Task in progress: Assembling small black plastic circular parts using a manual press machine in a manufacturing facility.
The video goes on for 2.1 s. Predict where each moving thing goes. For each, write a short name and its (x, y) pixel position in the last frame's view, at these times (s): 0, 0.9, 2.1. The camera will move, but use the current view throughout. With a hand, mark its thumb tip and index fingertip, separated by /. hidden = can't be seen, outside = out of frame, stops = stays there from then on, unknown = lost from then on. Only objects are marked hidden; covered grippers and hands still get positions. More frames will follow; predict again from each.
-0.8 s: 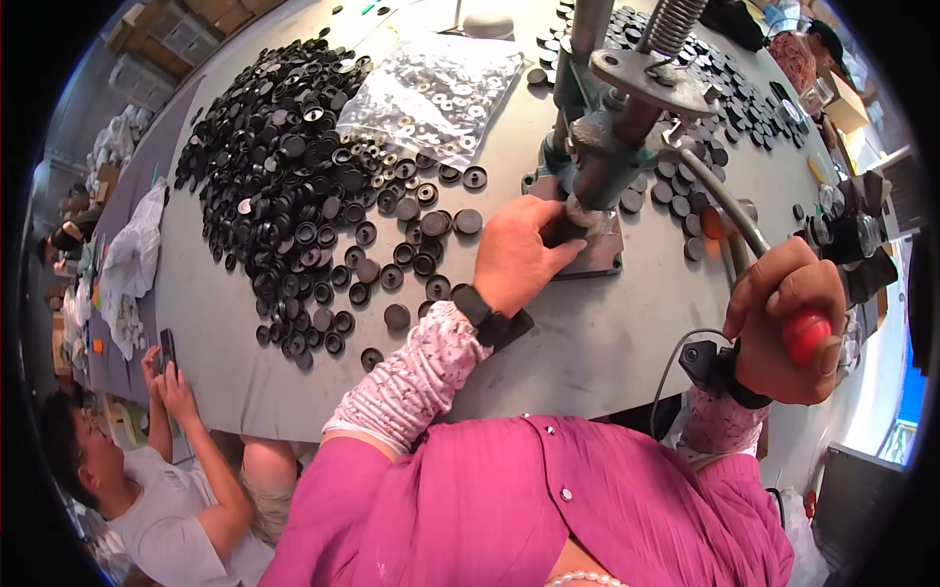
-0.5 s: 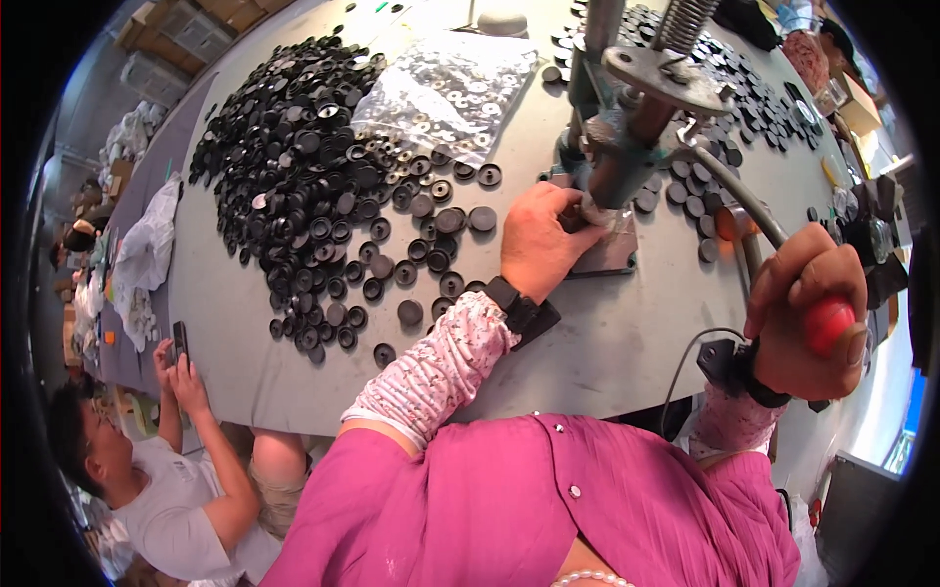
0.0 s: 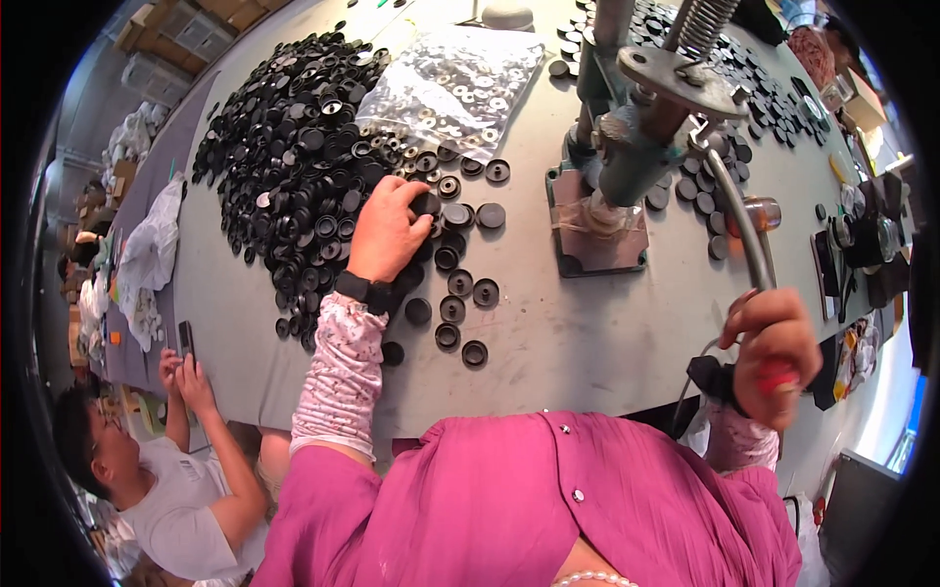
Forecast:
metal press lever with red knob: (755, 252) (750, 246) (787, 239)
black round plastic cap: (425, 204) (550, 226) hidden
left hand: (429, 218)/(429, 190) (563, 231)/(553, 201) (487, 254)/(470, 237)
right hand: (792, 397)/(754, 344) (778, 392)/(747, 341) (851, 361)/(777, 316)

